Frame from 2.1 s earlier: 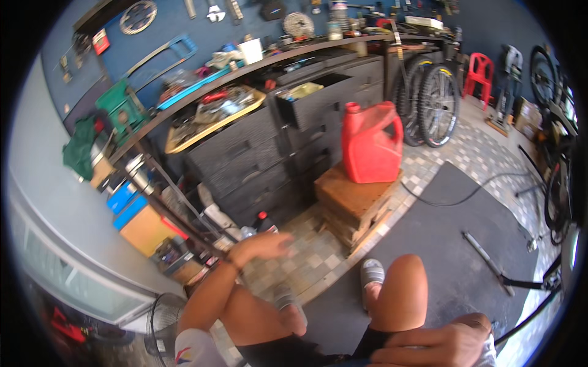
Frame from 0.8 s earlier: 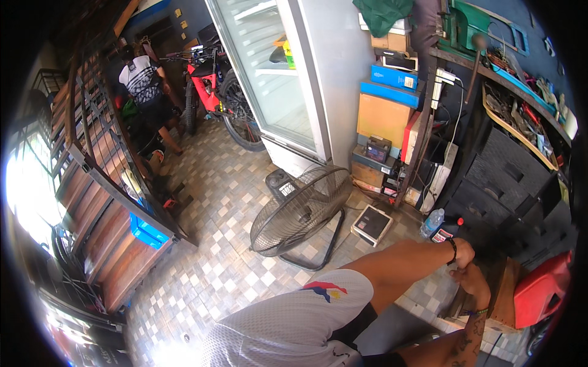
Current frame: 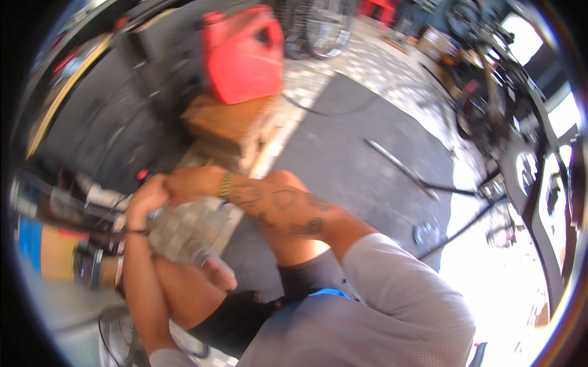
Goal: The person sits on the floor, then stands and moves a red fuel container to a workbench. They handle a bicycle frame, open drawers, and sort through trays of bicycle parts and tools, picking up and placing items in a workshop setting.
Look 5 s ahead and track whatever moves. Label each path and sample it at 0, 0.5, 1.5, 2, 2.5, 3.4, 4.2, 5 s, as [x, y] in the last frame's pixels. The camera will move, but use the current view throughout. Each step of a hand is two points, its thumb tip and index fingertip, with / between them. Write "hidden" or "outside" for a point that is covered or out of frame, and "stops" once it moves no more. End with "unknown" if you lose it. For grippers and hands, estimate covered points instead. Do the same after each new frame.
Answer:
left hand: [168, 194]/[171, 192] [184, 178]/[185, 176] [174, 183]/[171, 175] [174, 179]/[173, 175] [171, 182]/[170, 179] [170, 191]/[170, 188] [172, 185]/[179, 180] [169, 187]/[176, 181]
right hand: [176, 209]/[177, 197] [187, 193]/[195, 183] [174, 199]/[178, 184] [174, 198]/[179, 182] [175, 201]/[178, 186] stops

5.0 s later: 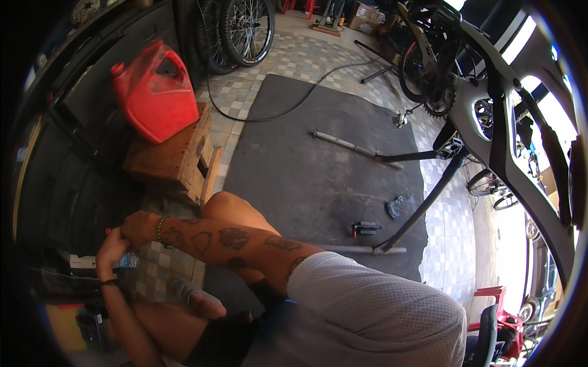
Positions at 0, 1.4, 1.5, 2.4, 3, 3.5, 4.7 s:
red plastic fuel container: [155, 94] [155, 94] [155, 94] [155, 94] [160, 99] [135, 123] [112, 106]
left hand: [126, 242]/[130, 233] [141, 242]/[141, 237] [140, 242]/[141, 237] [131, 225]/[131, 223] [122, 251]/[119, 247] [144, 241]/[137, 226] [120, 61]/[133, 71]
right hand: [133, 254]/[135, 240] [139, 253]/[142, 239] [138, 254]/[142, 239] [123, 211]/[124, 204] [140, 74]/[164, 54] [114, 73]/[130, 61] [99, 13]/[129, 25]

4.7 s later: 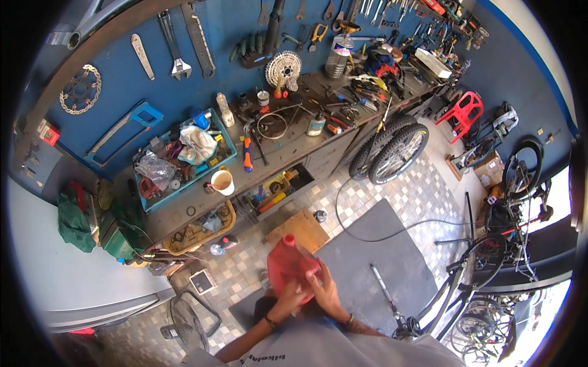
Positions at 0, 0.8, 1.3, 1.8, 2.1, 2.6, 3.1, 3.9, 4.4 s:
red plastic fuel container: [292, 266] [287, 220] [312, 230] [343, 218] [347, 191] [352, 178] [363, 174] [363, 180] [363, 181]
yellow spout with red collar: [278, 89] [278, 89] [278, 89] [272, 98] [294, 88] [337, 122] [337, 135] [295, 116] [289, 131]
left hand: [308, 286]/[310, 279] [285, 234]/[300, 237] [331, 243]/[337, 245] [377, 215]/[369, 221] [380, 174]/[375, 194] [385, 150]/[376, 177] [395, 148]/[385, 172] [400, 156]/[392, 180] [400, 156]/[393, 181]
right hand: [309, 271]/[319, 260] [379, 156]/[378, 158] [319, 105]/[319, 102] [272, 103]/[272, 96] [295, 95]/[289, 92] [345, 122]/[335, 118] [355, 138]/[335, 127] [304, 118]/[299, 111] [281, 103]/[273, 98]

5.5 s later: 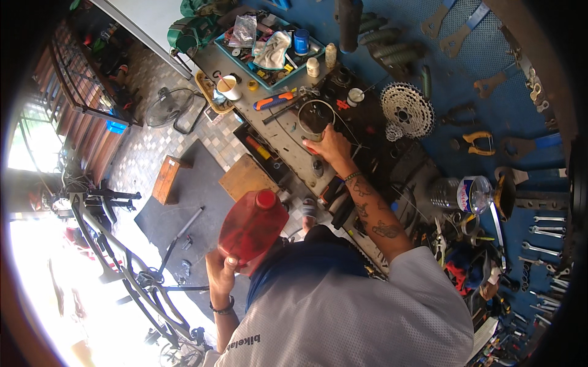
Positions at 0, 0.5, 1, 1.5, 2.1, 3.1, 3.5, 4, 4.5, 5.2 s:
red plastic fuel container: [252, 229] [256, 228] [254, 227] [248, 239] [229, 221] [246, 229] [244, 230] [244, 231] [249, 227] [245, 231]
yellow spout with red collar: [316, 139] [268, 183] [276, 186] [275, 213] [218, 170] [267, 192] [263, 190] [271, 189] [281, 189] [282, 195]
small red cap: [372, 125] [372, 125] [372, 125] [372, 125] [372, 125] [372, 125] [356, 125] [341, 125] [278, 188] [276, 196]
left hand: [232, 260]/[239, 257] [238, 255]/[241, 251] [232, 256]/[239, 250] [213, 267]/[223, 262] [189, 252]/[213, 245] [222, 262]/[228, 256] [223, 263]/[228, 253] [231, 255]/[233, 244] [242, 249]/[238, 243] [240, 253]/[231, 255]
right hand: [303, 143]/[327, 133] [276, 202]/[268, 178] [264, 211]/[270, 185] [276, 237]/[258, 204] [271, 225]/[266, 183] [258, 212]/[269, 183] [340, 130]/[343, 119] [346, 134]/[345, 122] [298, 189]/[283, 180] [302, 195]/[290, 191]

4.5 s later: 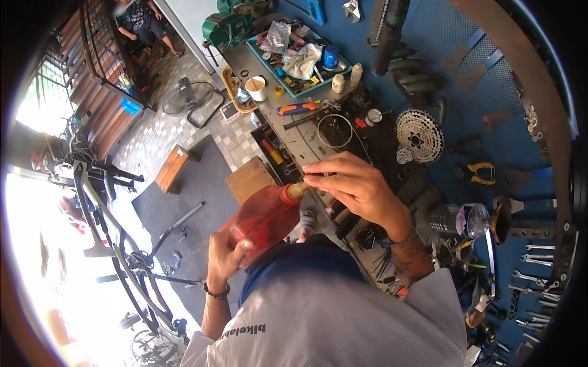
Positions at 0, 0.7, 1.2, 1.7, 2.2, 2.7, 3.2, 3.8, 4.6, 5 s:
red plastic fuel container: [260, 222] [250, 226] [248, 226] [243, 228] [241, 230] [239, 230] [242, 226] [239, 224] [227, 224] [220, 234]
yellow spout with red collar: [296, 191] [294, 197] [296, 199] [295, 201] [292, 203] [290, 201] [295, 198] [293, 196] [287, 195] [285, 193]
small red cap: [314, 180] [311, 189] [316, 195] [313, 192] [308, 193] [303, 193] [314, 188] [314, 188] [308, 186] [304, 181]
left hand: [253, 241]/[245, 237] [249, 245]/[236, 247] [253, 245]/[236, 244] [253, 246]/[235, 243] [253, 247]/[233, 246] [250, 246]/[234, 245] [255, 243]/[237, 242] [254, 241]/[237, 242] [252, 238]/[237, 240] [251, 236]/[241, 224]
right hand: [320, 189]/[310, 178] [323, 196]/[313, 190] [317, 192]/[327, 178] [321, 197]/[325, 181] [310, 200]/[321, 188] [304, 201]/[319, 182] outside/[440, 366] outside/[435, 362] outside/[425, 358] [462, 339]/[395, 311]

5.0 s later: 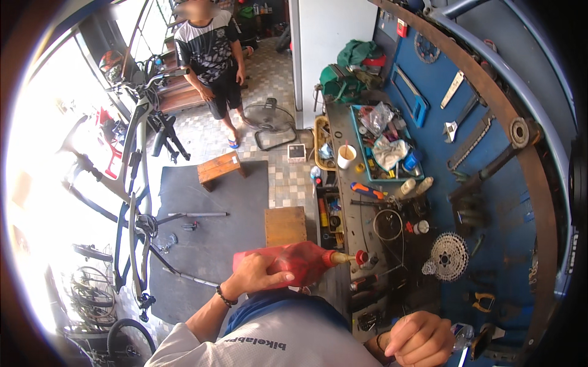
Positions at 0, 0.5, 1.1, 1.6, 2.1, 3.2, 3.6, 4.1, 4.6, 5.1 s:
red plastic fuel container: [285, 266] [287, 262] [261, 207] [259, 151] [284, 177] [295, 183] stops
yellow spout with red collar: [339, 258] [343, 255] [284, 156] [266, 125] [292, 159] [297, 168] stops
small red cap: [361, 257] [366, 255] [292, 132] [269, 111] [294, 151] hidden hidden [297, 164] stops
square-topped wooden box: [285, 226] [285, 226] [285, 226] [285, 226] [285, 226] [285, 226] [287, 237] [284, 240] [271, 252] [248, 239]
left hand: [292, 277]/[282, 261] [293, 273]/[285, 256] [238, 204]/[240, 223] [264, 170]/[264, 178] [284, 179]/[278, 188] [286, 225]/[283, 222] [289, 225]/[284, 223] [284, 219]/[278, 224] [258, 228]/[258, 241] [221, 226]/[231, 234]
right hand: outside/[411, 365] [435, 345]/[396, 326] [315, 208]/[318, 204] [327, 224]/[335, 223] [325, 230]/[335, 229] [319, 224]/[329, 224] [321, 221]/[327, 224] [320, 217]/[330, 218] [324, 215]/[334, 214] [327, 220]/[339, 220]

